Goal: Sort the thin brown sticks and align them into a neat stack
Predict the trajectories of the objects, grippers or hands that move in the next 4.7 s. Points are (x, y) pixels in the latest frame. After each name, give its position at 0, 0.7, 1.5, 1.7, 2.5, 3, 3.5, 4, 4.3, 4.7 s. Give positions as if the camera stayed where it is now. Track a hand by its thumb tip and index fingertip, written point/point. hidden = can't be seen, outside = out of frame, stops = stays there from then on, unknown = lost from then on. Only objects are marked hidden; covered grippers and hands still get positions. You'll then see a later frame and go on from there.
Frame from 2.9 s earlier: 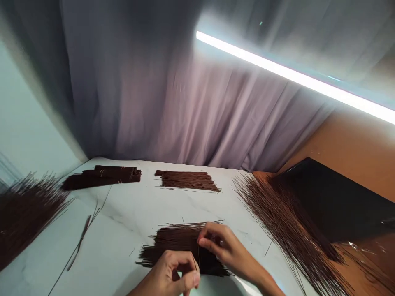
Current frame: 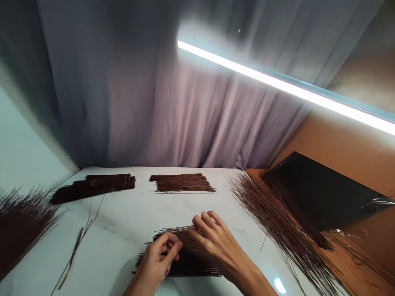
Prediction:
pair of thin brown sticks: (178, 242) (178, 243) (201, 228) hidden hidden hidden hidden hidden hidden hidden
thin brown stick: hidden hidden hidden hidden (176, 234) (178, 223) (170, 225) (172, 225) (178, 248) (177, 234)
thin brown stick: hidden hidden hidden hidden hidden (196, 192) (168, 222) (163, 225) (173, 237) (167, 230)
left hand: (185, 241)/(179, 251) (185, 240)/(179, 252) (180, 237)/(185, 241) (178, 242)/(183, 243) (173, 239)/(180, 239) (173, 231)/(176, 236) (173, 227)/(175, 236) (171, 226)/(173, 239) (183, 247)/(180, 265) (178, 234)/(176, 252)
right hand: (191, 235)/(188, 234) (203, 226)/(193, 223) (198, 235)/(193, 244) (243, 217)/(239, 219) (189, 186)/(190, 179) (207, 184)/(205, 187) (197, 240)/(187, 233) (193, 245)/(183, 239) (191, 238)/(192, 247) (194, 264)/(189, 266)

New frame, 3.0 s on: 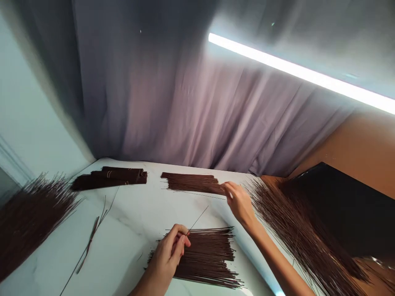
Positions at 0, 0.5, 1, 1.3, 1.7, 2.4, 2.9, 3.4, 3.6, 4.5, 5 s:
thin brown stick: (193, 226) (185, 228) (186, 228) (194, 253) (193, 239) (199, 265) (192, 238) (190, 245) (189, 260) (195, 250) (197, 253)
thin brown stick: (210, 196) (183, 224) (177, 226) (187, 241) (182, 232) (192, 248) (183, 230) (176, 242) (182, 251) hidden hidden
left hand: (188, 235)/(189, 239) (189, 230)/(189, 239) (186, 229)/(187, 242) (199, 254)/(195, 272) (194, 239)/(191, 257) (201, 259)/(196, 279) (193, 236)/(192, 254) (195, 243)/(188, 253) (203, 258)/(193, 269) (202, 250)/(191, 259) (201, 251)/(193, 263)
right hand: (223, 189)/(220, 191) (212, 248)/(202, 238) (208, 252)/(198, 244) (207, 245)/(207, 255) (211, 274)/(204, 274) (210, 245)/(211, 258) (210, 248)/(208, 256) (215, 252)/(213, 259) (225, 240)/(221, 248) (205, 241)/(206, 245) (217, 236)/(210, 228)

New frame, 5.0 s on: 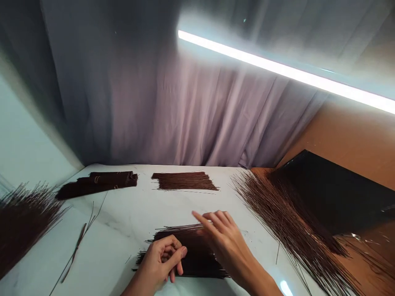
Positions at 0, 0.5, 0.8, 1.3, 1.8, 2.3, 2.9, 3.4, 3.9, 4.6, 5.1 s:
thin brown stick: (185, 247) (198, 240) hidden hidden hidden hidden hidden hidden hidden hidden hidden
thin brown stick: hidden hidden hidden (184, 191) (190, 199) (183, 208) (172, 223) (170, 225) (170, 226) (172, 228) (180, 233)
thin brown stick: hidden hidden hidden hidden hidden (187, 230) (175, 221) (175, 222) (176, 224) (179, 226) (187, 241)
left hand: (188, 244)/(182, 258) (181, 239)/(185, 240) (177, 241)/(182, 248) (178, 239)/(182, 247) (174, 239)/(183, 240) (182, 234)/(186, 237) (177, 223)/(177, 235) (176, 224)/(175, 235) (177, 225)/(174, 238) (178, 228)/(177, 241) (188, 239)/(185, 254)
right hand: (203, 228)/(196, 221) (200, 242)/(194, 259) (293, 223)/(298, 226) (202, 192)/(202, 190) (218, 199)/(214, 203) (207, 247)/(201, 252) (204, 251)/(200, 253) (204, 256)/(200, 254) (205, 255)/(201, 252) (202, 258)/(199, 262) (206, 256)/(200, 265)

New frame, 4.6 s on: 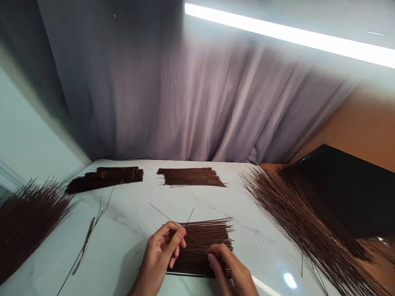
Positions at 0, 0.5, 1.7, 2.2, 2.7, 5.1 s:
thin brown stick: (179, 226) (187, 233) (181, 233) (180, 235) (178, 233) (168, 236)
thin brown stick: (186, 225) (195, 240) (190, 239) (203, 236) hidden hidden
left hand: (185, 228)/(185, 240) (196, 239)/(193, 254) (188, 233)/(185, 250) (190, 234)/(190, 246) (194, 239)/(189, 250) (168, 216)/(170, 223)
right hand: (211, 259)/(208, 262) (217, 260)/(210, 268) (215, 247)/(213, 258) (224, 225)/(225, 233) (204, 225)/(189, 214) unknown

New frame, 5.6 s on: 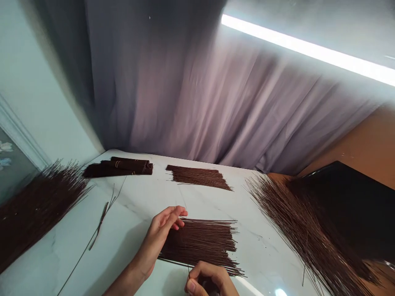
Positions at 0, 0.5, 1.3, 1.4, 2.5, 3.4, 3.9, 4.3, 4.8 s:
thin brown stick: (185, 229) (189, 232) (305, 218) hidden hidden hidden hidden hidden hidden
thin brown stick: hidden hidden hidden hidden (193, 227) (191, 227) (190, 224) (188, 222) (188, 218)
thin brown stick: hidden hidden hidden hidden hidden (210, 187) (208, 186) (199, 197) (182, 218)
left hand: (181, 206)/(187, 215) (183, 209)/(186, 221) (195, 243)/(199, 252) (194, 242)/(199, 251) (189, 227)/(193, 236) (193, 226)/(192, 237) (192, 224)/(190, 235) (192, 221)/(193, 230) (190, 217)/(191, 229)

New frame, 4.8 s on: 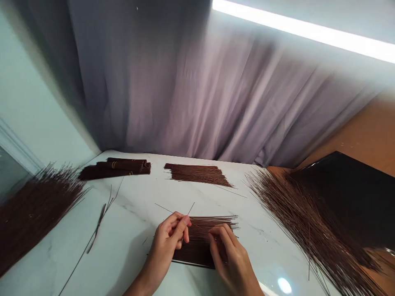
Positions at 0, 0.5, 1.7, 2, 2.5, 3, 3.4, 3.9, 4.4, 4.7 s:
thin brown stick: (187, 216) (187, 214) (190, 222) (191, 222) (190, 220) (198, 222) (195, 223) (192, 223) (190, 217) hidden
thin brown stick: (181, 216) (181, 216) (183, 218) (184, 217) (180, 219) (182, 224) (183, 223) (184, 221) (185, 219) (306, 206)
left hand: (189, 215)/(191, 227) (188, 214)/(187, 229) (188, 217)/(186, 234) (192, 220)/(187, 241) (189, 216)/(190, 231) (194, 222)/(188, 234) (201, 233)/(191, 240) (196, 224)/(187, 237) (190, 222)/(192, 225) (191, 238)/(196, 243)
right hand: (211, 238)/(207, 240) (210, 238)/(208, 245) (206, 236)/(205, 245) (201, 217)/(198, 225) (209, 232)/(208, 240) (217, 205)/(219, 211) (188, 216)/(178, 211) (212, 218)/(202, 212) (188, 249)/(183, 253) (306, 215)/(305, 216)

